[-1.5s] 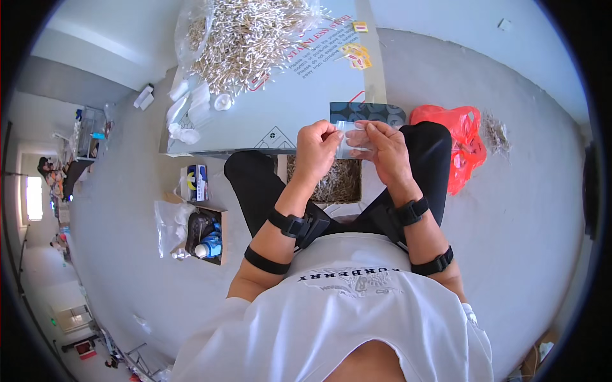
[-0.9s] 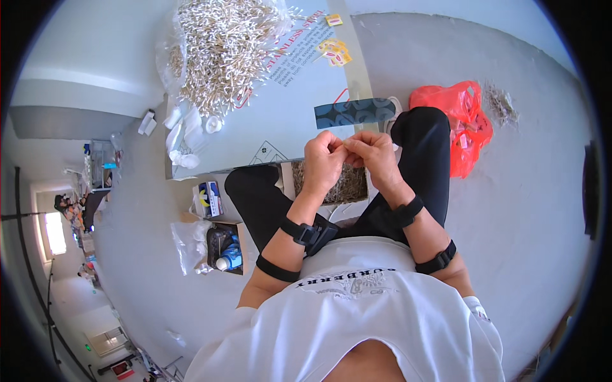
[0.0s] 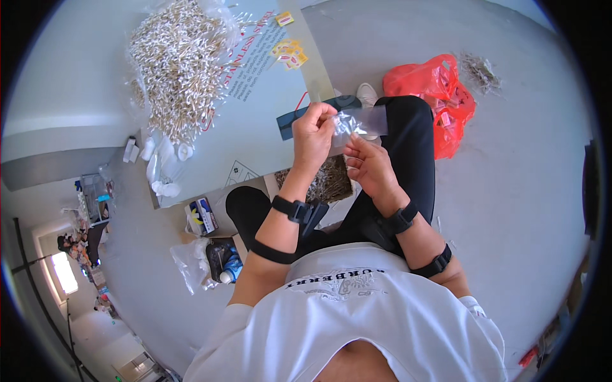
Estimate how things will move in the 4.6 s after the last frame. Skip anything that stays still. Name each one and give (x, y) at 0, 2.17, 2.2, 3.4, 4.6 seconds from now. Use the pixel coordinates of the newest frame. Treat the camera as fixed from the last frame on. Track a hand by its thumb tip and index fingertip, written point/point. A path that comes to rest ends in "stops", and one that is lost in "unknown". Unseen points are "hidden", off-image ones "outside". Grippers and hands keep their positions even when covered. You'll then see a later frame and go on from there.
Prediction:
small clear plastic bag: (359, 126) (361, 102) (357, 102) (341, 102) (341, 102)
left hand: (334, 120)/(333, 113) (342, 94)/(341, 95) (340, 95)/(338, 96) (253, 118)/(237, 107) (263, 124)/(259, 123)
right hand: (350, 136)/(348, 143) (347, 118)/(348, 126) (346, 119)/(348, 128) (268, 112)/(270, 92) (293, 114)/(294, 112)

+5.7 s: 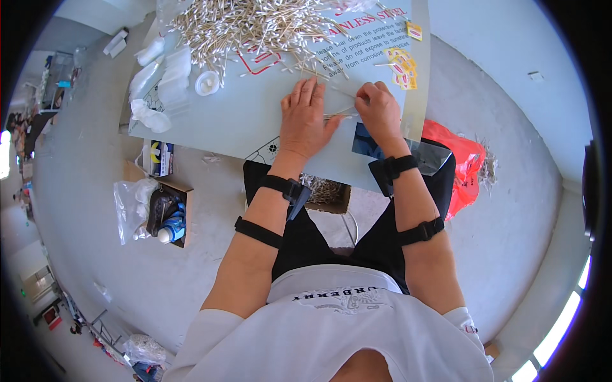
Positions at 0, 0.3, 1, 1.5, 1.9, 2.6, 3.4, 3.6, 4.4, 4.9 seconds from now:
bunch of wooden cotton swabs: (337, 115) (333, 117) (334, 119) (334, 119) (334, 119) (334, 119) (334, 119) (334, 119) (364, 127) (359, 128)
left hand: (337, 117)/(322, 84) (331, 124)/(330, 108) (317, 99)/(306, 88) (312, 106)/(309, 98) (311, 99)/(316, 92) (306, 91)/(303, 69) (304, 76)/(299, 52) (312, 88)/(318, 66) (357, 142)/(357, 107) (356, 159)/(367, 126)
right hand: (360, 100)/(360, 98) (349, 112)/(350, 107) (339, 86)/(341, 85) (341, 96)/(344, 94) (347, 87)/(350, 85) (334, 78)/(347, 68) (351, 85)/(351, 85) (349, 90)/(349, 90) (392, 124)/(386, 113) (395, 116)/(386, 103)

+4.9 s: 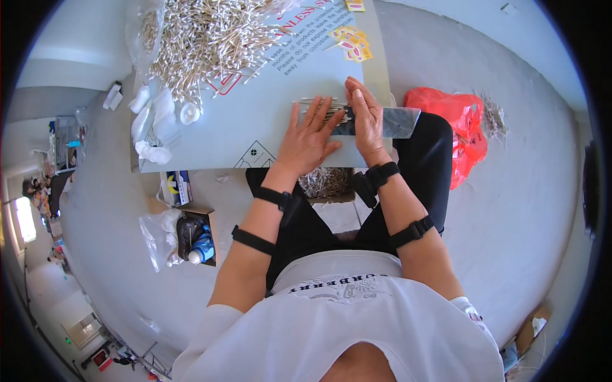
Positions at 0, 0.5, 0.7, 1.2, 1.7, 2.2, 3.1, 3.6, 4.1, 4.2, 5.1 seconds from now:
left hand: (337, 143)/(336, 109) (294, 94)/(290, 80) (323, 108)/(307, 79) (298, 98)/(293, 83) (306, 109)/(304, 106) (309, 109)/(307, 108) (305, 103)/(301, 101) (300, 106)/(296, 105) (305, 146)/(303, 146) (271, 110)/(268, 111) (312, 104)/(313, 101)
right hand: (357, 90)/(348, 81) (356, 91)/(349, 81) (361, 83)/(351, 75) (355, 93)/(348, 83) (344, 126)/(352, 134) (333, 127)/(334, 114) (332, 127)/(333, 115) (337, 117)/(337, 106) (358, 111)/(359, 106) (356, 113)/(357, 109) (360, 111)/(360, 105)

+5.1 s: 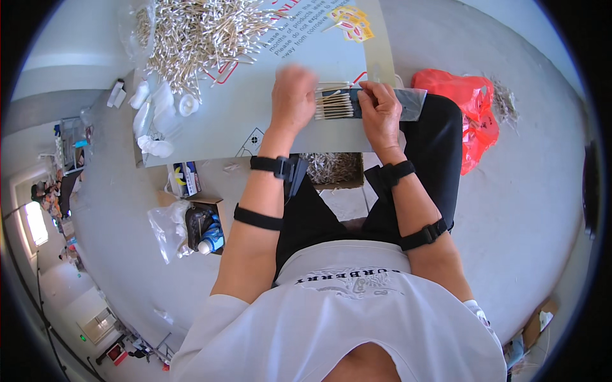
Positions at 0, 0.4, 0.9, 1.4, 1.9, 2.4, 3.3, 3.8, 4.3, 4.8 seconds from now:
bunch of wooden cotton swabs: (334, 104) (336, 104) (338, 102) (335, 102) (342, 102) (339, 101) (343, 100) (348, 99) stops
left hand: (313, 87)/(314, 85) (323, 99)/(321, 95) (328, 92)/(331, 88) (310, 83)/(307, 68) (345, 120)/(327, 86) (321, 85)/(303, 64) (344, 117)/(339, 77) (360, 121)/(340, 81) stops
right hand: (364, 93)/(363, 86) (348, 100)/(346, 95) (352, 98)/(348, 94) (359, 78)/(356, 65) (369, 80)/(361, 69) (361, 79)/(357, 65) (375, 81)/(370, 69) (372, 77)/(364, 67) (362, 102)/(362, 100) (361, 100)/(360, 87)

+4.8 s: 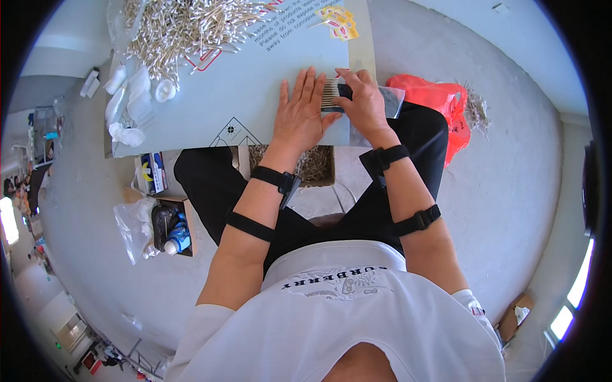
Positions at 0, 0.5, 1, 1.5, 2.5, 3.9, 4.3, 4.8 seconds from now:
small clear plastic bag: (389, 101) (387, 96) (382, 95) (374, 98) (381, 102) (376, 103) stops
bunch of wooden cotton swabs: (328, 94) (332, 93) (337, 93) (341, 93) (359, 98) (359, 106) stops
small yellow paper label: hidden hidden hidden hidden hidden (323, 34) (331, 39) (329, 56)
right hand: (340, 96)/(340, 83) (359, 100)/(365, 101) (362, 95)/(364, 98) (362, 100)/(365, 102) (399, 90)/(395, 97) (373, 96)/(370, 101) stops

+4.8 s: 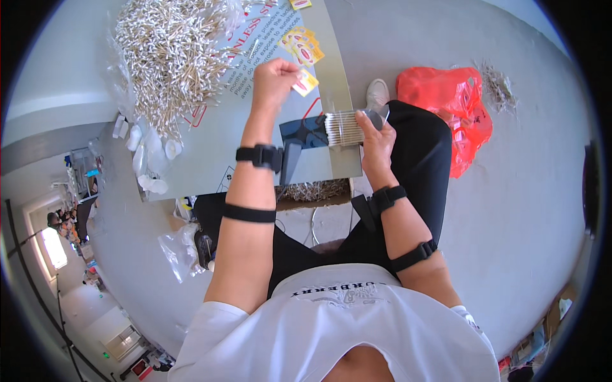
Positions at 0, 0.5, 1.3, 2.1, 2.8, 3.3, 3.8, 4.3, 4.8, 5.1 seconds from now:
small clear plastic bag: (358, 125) (353, 123) (355, 124) (357, 125) (355, 125) (339, 126) stops
small yellow paper label: (305, 82) (335, 132) (346, 128) (347, 127) (349, 127) (333, 129) stops
small bunch of wooden cotton swabs: hidden hidden hidden hidden hidden hidden (212, 83) (247, 116) (248, 120) (255, 115)
left hand: (301, 74)/(299, 71) (332, 122)/(325, 118) (330, 122)/(330, 113) (256, 111)/(246, 104) (269, 124)/(267, 124) (218, 123)/(199, 103) (231, 104)/(201, 82) (224, 113)/(203, 94) (244, 130)/(231, 124) (261, 130)/(251, 125)
right hand: (358, 113)/(357, 118) (355, 110)/(355, 112) (356, 112)/(355, 115) (386, 105)/(400, 96) (310, 131)/(306, 129) (245, 116)/(244, 99) (222, 91)/(217, 86) (269, 106)/(255, 105) (282, 121)/(276, 112) (292, 97)/(287, 92)

